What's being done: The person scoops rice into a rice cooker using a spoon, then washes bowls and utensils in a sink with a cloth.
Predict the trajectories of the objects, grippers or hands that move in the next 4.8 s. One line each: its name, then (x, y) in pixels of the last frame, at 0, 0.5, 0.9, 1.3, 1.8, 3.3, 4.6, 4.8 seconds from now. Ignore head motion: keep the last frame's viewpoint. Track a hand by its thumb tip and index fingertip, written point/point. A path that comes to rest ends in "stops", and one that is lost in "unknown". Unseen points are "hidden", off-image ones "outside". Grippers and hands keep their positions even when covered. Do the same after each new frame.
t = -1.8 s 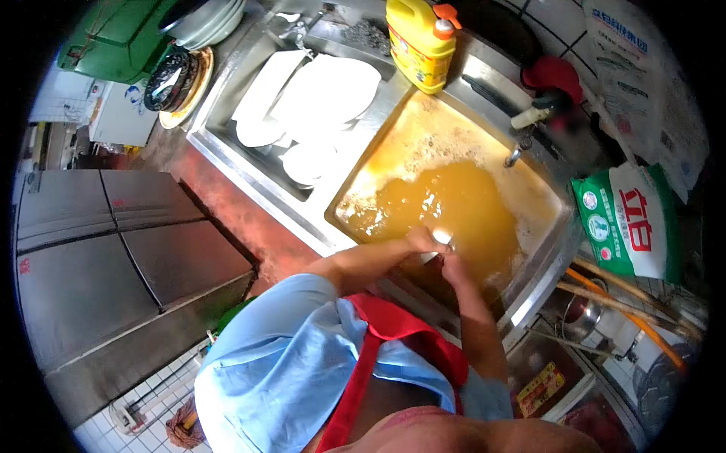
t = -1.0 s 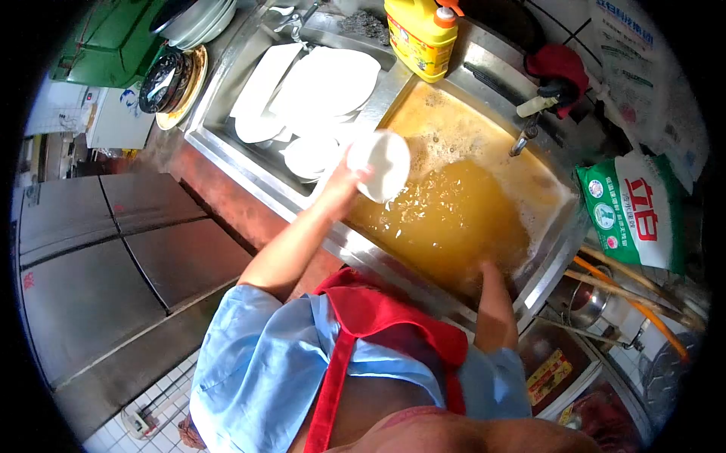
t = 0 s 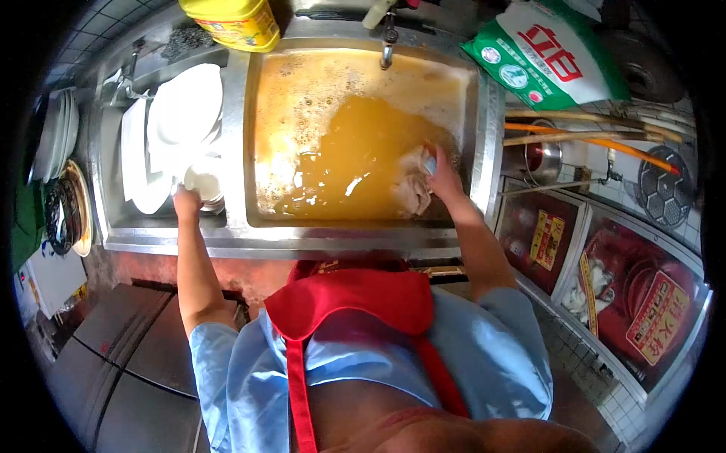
light blue bowl: (430, 163) (416, 155) (397, 137) (415, 149) (400, 161) (372, 162) stops
beige dishcloth: (413, 185) (395, 193) (379, 187) (365, 182) (389, 172) (371, 168) (381, 177) (379, 190)
left hand: (197, 196)/(191, 192) (294, 175)/(289, 146) (363, 186)/(369, 163) (367, 181)/(369, 179) (383, 158)/(358, 138) (366, 166)/(357, 170) (376, 171)/(363, 145) (365, 169)/(368, 146)
right hand: (427, 176)/(439, 145) (431, 155)/(440, 127) (421, 144)/(418, 118) (437, 160)/(435, 133) (403, 167)/(412, 152) (383, 175)/(388, 154) (382, 155)/(377, 157) (378, 170)/(379, 174)

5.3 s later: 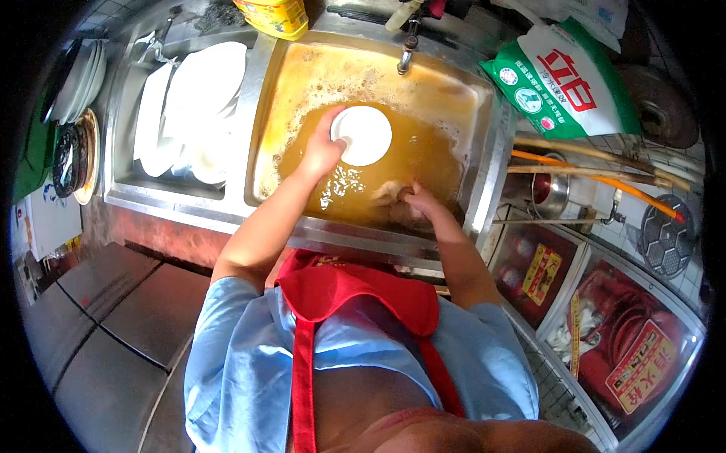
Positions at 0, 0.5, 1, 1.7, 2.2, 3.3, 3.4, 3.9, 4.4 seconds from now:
light blue bowl: (361, 135) (348, 141) (354, 167) (207, 155) stops
beige dishcloth: (392, 195) (406, 214) (402, 204) (417, 168) hidden (377, 183) (379, 185) (390, 189) (401, 190)
left hand: (342, 141)/(342, 108) (335, 156)/(335, 126) (345, 171)/(374, 176) (197, 170)/(184, 160) (200, 157)/(189, 152) (318, 161)/(302, 150) (319, 166)/(301, 150) (311, 169)/(308, 172) (306, 176)/(301, 174)
right hand: (402, 193)/(408, 182) (400, 193)/(396, 194) (409, 172)/(391, 180) (408, 176)/(414, 161) (392, 166)/(393, 155) (382, 156)/(378, 159) (383, 161)/(378, 164) (396, 164)/(389, 168) (410, 165)/(412, 170)

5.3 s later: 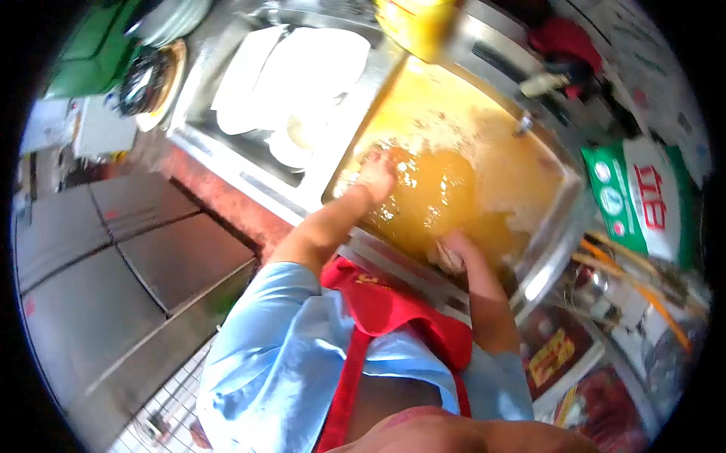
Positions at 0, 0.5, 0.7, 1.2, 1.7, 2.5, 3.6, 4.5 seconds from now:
white bowl with brown rim: hidden (392, 168) (405, 179) (438, 193) (452, 191) (441, 186) (454, 181) (428, 169)
beige dishcloth: (446, 257) (458, 237) (462, 236) (449, 199) (444, 204) (436, 196) (441, 201) (453, 214)
left hand: (384, 177)/(386, 167) (375, 171)/(374, 156) (385, 178)/(392, 155) (423, 205)/(435, 180) (439, 192)/(445, 169) (444, 195)/(435, 198) (444, 196)/(444, 180) (421, 179)/(418, 171)
right hand: (438, 239)/(443, 240) (473, 236)/(477, 229) (470, 233)/(470, 223) (442, 221)/(458, 191) (455, 191)/(451, 190) (443, 200)/(444, 193) (460, 194)/(471, 174) (472, 204)/(462, 198)

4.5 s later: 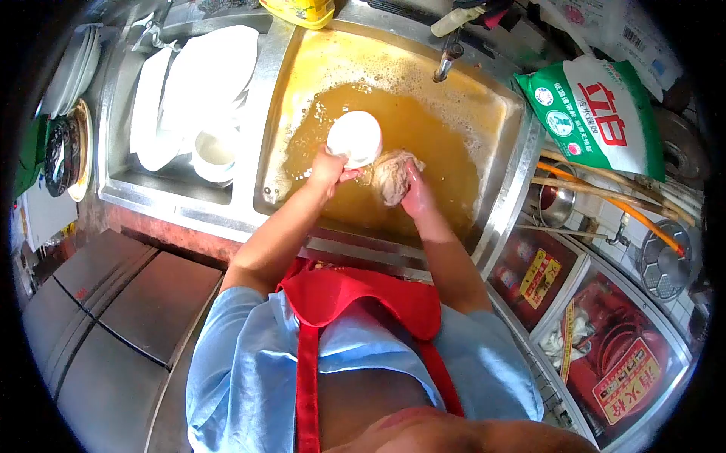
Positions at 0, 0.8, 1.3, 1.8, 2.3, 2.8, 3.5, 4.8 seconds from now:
white bowl with brown rim: (354, 139) (381, 155) (359, 159) (220, 141) (216, 137) (211, 135) stops
beige dishcloth: (394, 177) (382, 193) (398, 188) (398, 192) (398, 197) (398, 203) (367, 186) (379, 192)
left hand: (349, 153)/(345, 145) (369, 155)/(367, 154) (331, 161)/(344, 137) (196, 155)/(188, 139) (197, 141)/(183, 134) (357, 196)/(352, 165) (369, 161)/(371, 177) (379, 179)/(384, 168)
right hand: (410, 162)/(398, 158) (408, 164)/(390, 157) (394, 195)/(396, 182) (368, 206)/(371, 204) (368, 218)/(368, 212) (389, 182)/(386, 168) (380, 176)/(377, 172) (386, 179)/(372, 156)

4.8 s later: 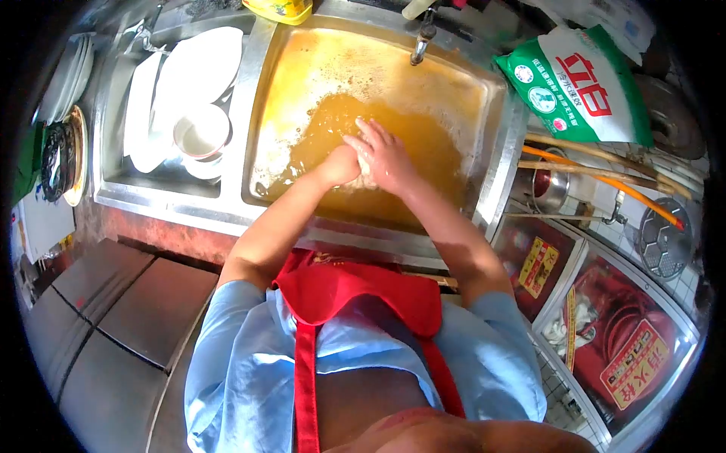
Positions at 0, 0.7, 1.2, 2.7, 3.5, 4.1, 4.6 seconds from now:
small white bowl: (361, 165) (371, 156) (365, 170) (255, 122) (200, 139) stops
beige dishcloth: (363, 176) (364, 173) (363, 183) (393, 207) hidden hidden hidden
left hand: (363, 165)/(369, 154) (368, 159)/(364, 149) (354, 158)/(353, 156) (224, 132)/(215, 118) (182, 153)/(165, 138) (182, 175)/(168, 157) (184, 181)/(177, 167)
right hand: (370, 163)/(354, 140) (375, 158)/(369, 160) (375, 175)/(379, 165) (379, 189)/(386, 187) (298, 128)/(306, 124) (280, 146)/(285, 139) (293, 154)/(297, 149)

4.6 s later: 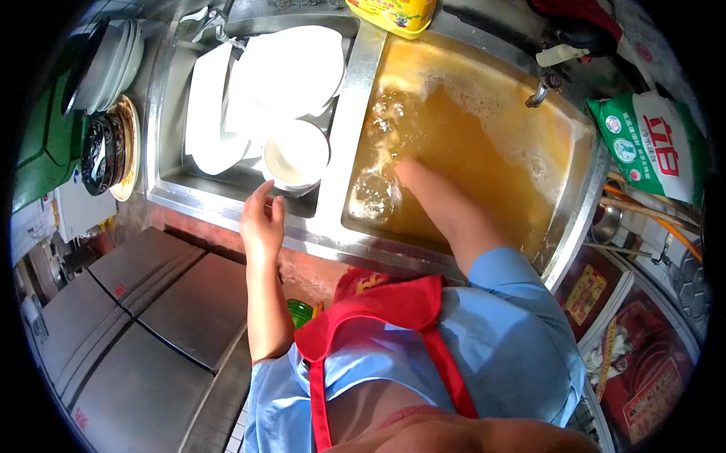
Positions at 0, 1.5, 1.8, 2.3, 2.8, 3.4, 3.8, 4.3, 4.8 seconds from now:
steel ladle: hidden (245, 188) (240, 203) (266, 185) stops
steel ladle: hidden hidden hidden hidden hidden hidden hidden (513, 168) (481, 167)
left hand: (278, 200)/(270, 183) (193, 197)/(198, 189) (198, 196)/(197, 194) (239, 184)/(226, 174) (255, 196)/(249, 184) (256, 199)/(254, 190) (337, 202)/(341, 187) (435, 189)/(425, 156) (440, 171)/(457, 154)
right hand: (383, 172)/(387, 167) (424, 187)/(421, 177) (407, 183)/(408, 169) (392, 181)/(393, 170) (378, 203)/(376, 194) (441, 225)/(441, 219) (449, 197)/(442, 196) (583, 174)/(575, 160) (537, 179)/(526, 173)

